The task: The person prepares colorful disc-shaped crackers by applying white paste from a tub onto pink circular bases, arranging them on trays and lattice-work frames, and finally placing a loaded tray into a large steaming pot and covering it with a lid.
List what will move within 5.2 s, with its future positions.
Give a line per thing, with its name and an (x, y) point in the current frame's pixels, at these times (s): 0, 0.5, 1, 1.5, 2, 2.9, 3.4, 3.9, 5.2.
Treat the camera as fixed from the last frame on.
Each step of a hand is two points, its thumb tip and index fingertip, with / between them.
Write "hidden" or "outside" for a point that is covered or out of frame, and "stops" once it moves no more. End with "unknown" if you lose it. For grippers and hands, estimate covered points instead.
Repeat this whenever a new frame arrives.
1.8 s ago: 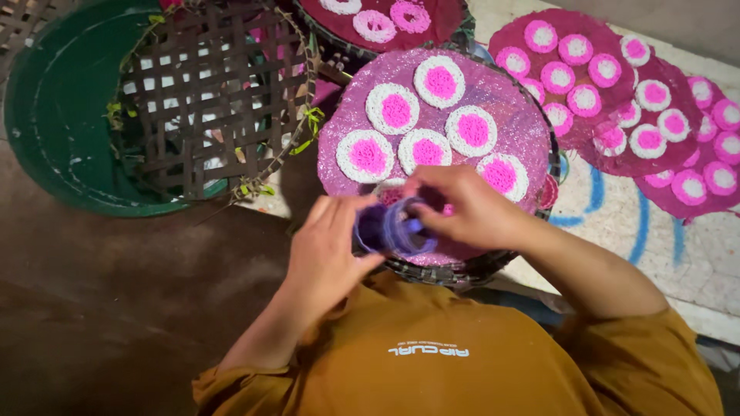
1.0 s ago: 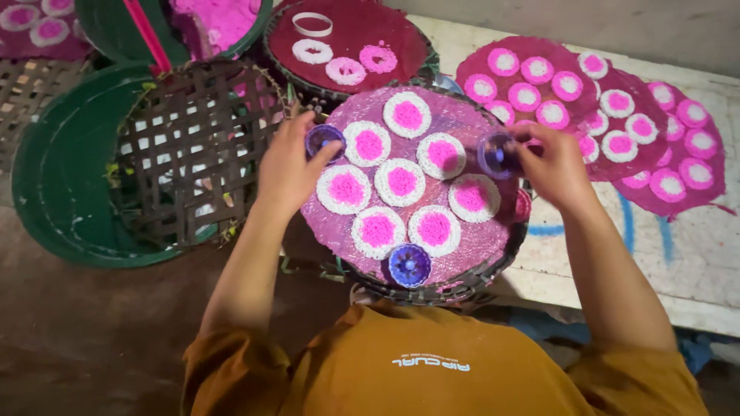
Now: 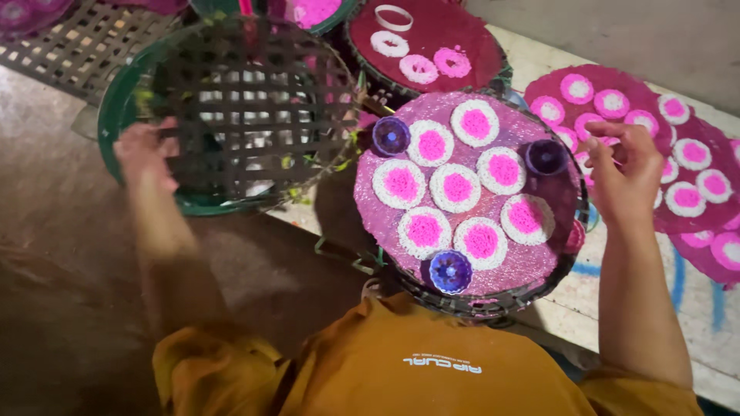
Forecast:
round woven bamboo lattice: (245, 112) (393, 104) (428, 172) (432, 177) (549, 175) (570, 283) stops
mesh sheet with pink-rimmed crackers: (590, 121) (590, 121) (590, 121) (590, 121) (590, 121) (581, 108) (611, 107) outside (498, 198)
left hand: (151, 121)/(152, 122) (228, 76)/(238, 66) (298, 150)/(307, 136) (316, 163)/(305, 139) (527, 107)/(532, 77) (532, 72)/(521, 71) (551, 59)/(544, 58) (603, 38)/(599, 26) (519, 90)/(512, 73)
right hand: (592, 142)/(596, 134) (632, 159)/(618, 115) (562, 197)/(555, 181) (543, 193)/(547, 172) (675, 160)/(669, 152) (677, 110)/(680, 114) (718, 90)/(716, 92) outside (636, 141)/(638, 135)

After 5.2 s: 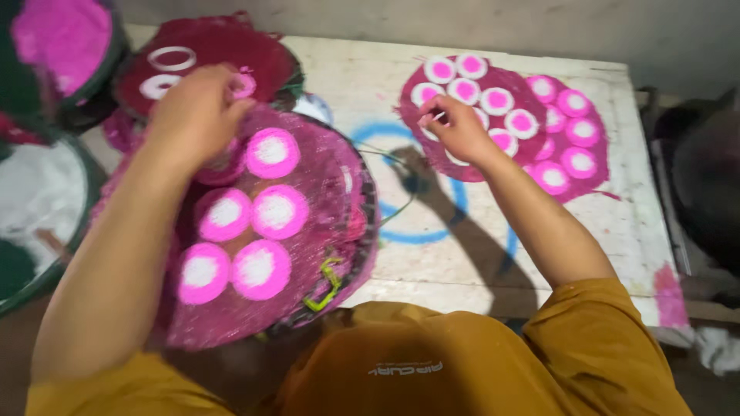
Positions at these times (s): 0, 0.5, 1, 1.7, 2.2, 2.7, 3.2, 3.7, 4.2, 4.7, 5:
round woven bamboo lattice: (324, 283) (324, 283) (324, 283) (324, 283) (324, 283) (324, 283) (324, 283) (324, 283) (324, 283) (387, 297) (426, 321)
tray stack with string handles: (330, 225) (330, 225) (330, 225) (330, 225) (330, 225) (330, 225) (330, 225) (330, 225) (373, 270) (385, 289) (420, 329)
mesh sheet with pink-rimmed crackers: (249, 225) (210, 211) (210, 211) (210, 211) (210, 211) (210, 211) hidden hidden hidden hidden hidden
mesh sheet with white-rimmed crackers: (472, 113) (434, 123) (428, 124) (440, 123) (485, 100) (343, 129) (267, 204) (272, 207) (272, 207) (297, 209) (311, 216)
left hand: (248, 108)/(237, 92) (374, 80)/(368, 78) (365, 96)/(350, 97) (384, 86)/(378, 88) (429, 39)/(421, 40) (135, 110)/(138, 123) (125, 246)/(122, 243) (213, 337)/(219, 336) (149, 299)/(170, 300) (56, 222)/(87, 185) (58, 188)/(93, 129)
right hand: (425, 122)/(427, 116) (529, 105)/(527, 106) (512, 94)/(516, 98) (518, 102)/(524, 103) (574, 55)/(572, 54) outside/(422, 13) (320, 98)/(318, 100) (414, 152)/(416, 170) (438, 174)/(432, 176) (448, 122)/(435, 114) (485, 117)/(466, 107)

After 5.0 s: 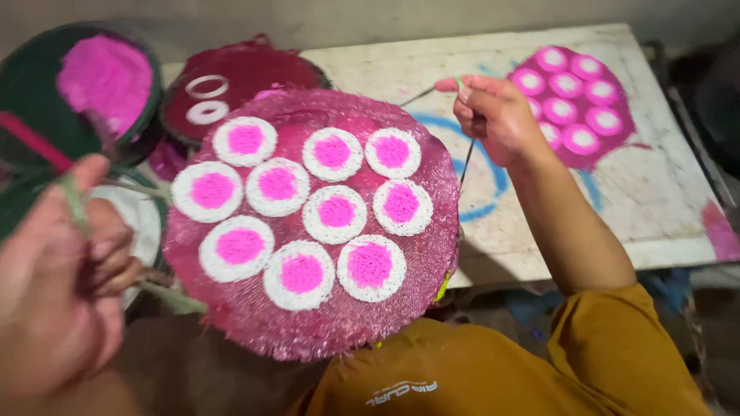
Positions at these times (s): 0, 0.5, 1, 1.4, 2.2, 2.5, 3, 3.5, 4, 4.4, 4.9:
round woven bamboo lattice: (443, 287) (510, 306) (695, 268) outside outside outside hidden hidden hidden hidden hidden
tray stack with string handles: (434, 283) (592, 290) outside outside outside outside outside stops
mesh sheet with white-rimmed crackers: (314, 220) (371, 179) (506, 134) (625, 82) (690, 6) (710, 15) outside stops
right hand: (460, 92)/(440, 87) (614, 45)/(613, 69) outside outside outside outside outside outside outside outside outside

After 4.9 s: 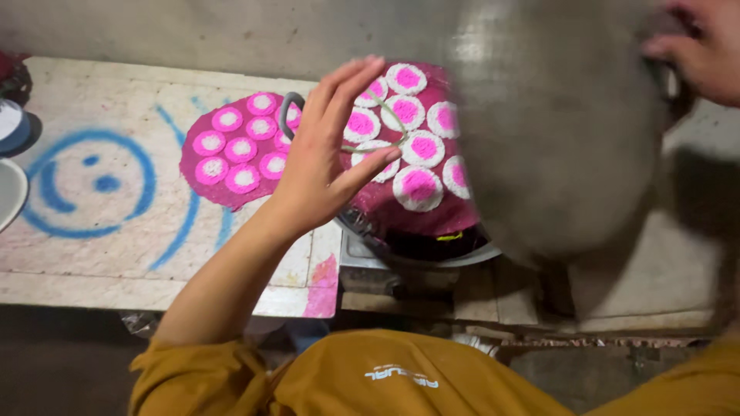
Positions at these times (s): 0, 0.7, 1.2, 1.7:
large metal pot lid: (561, 121) (455, 141) (447, 139) (446, 129)
left hand: (396, 155)/(378, 73) (389, 162)/(383, 128) (382, 156)/(378, 123) (378, 152)/(374, 116)
right hand: (677, 54)/(685, 36) (448, 91)/(457, 83) (446, 88)/(443, 78) (438, 77)/(444, 64)

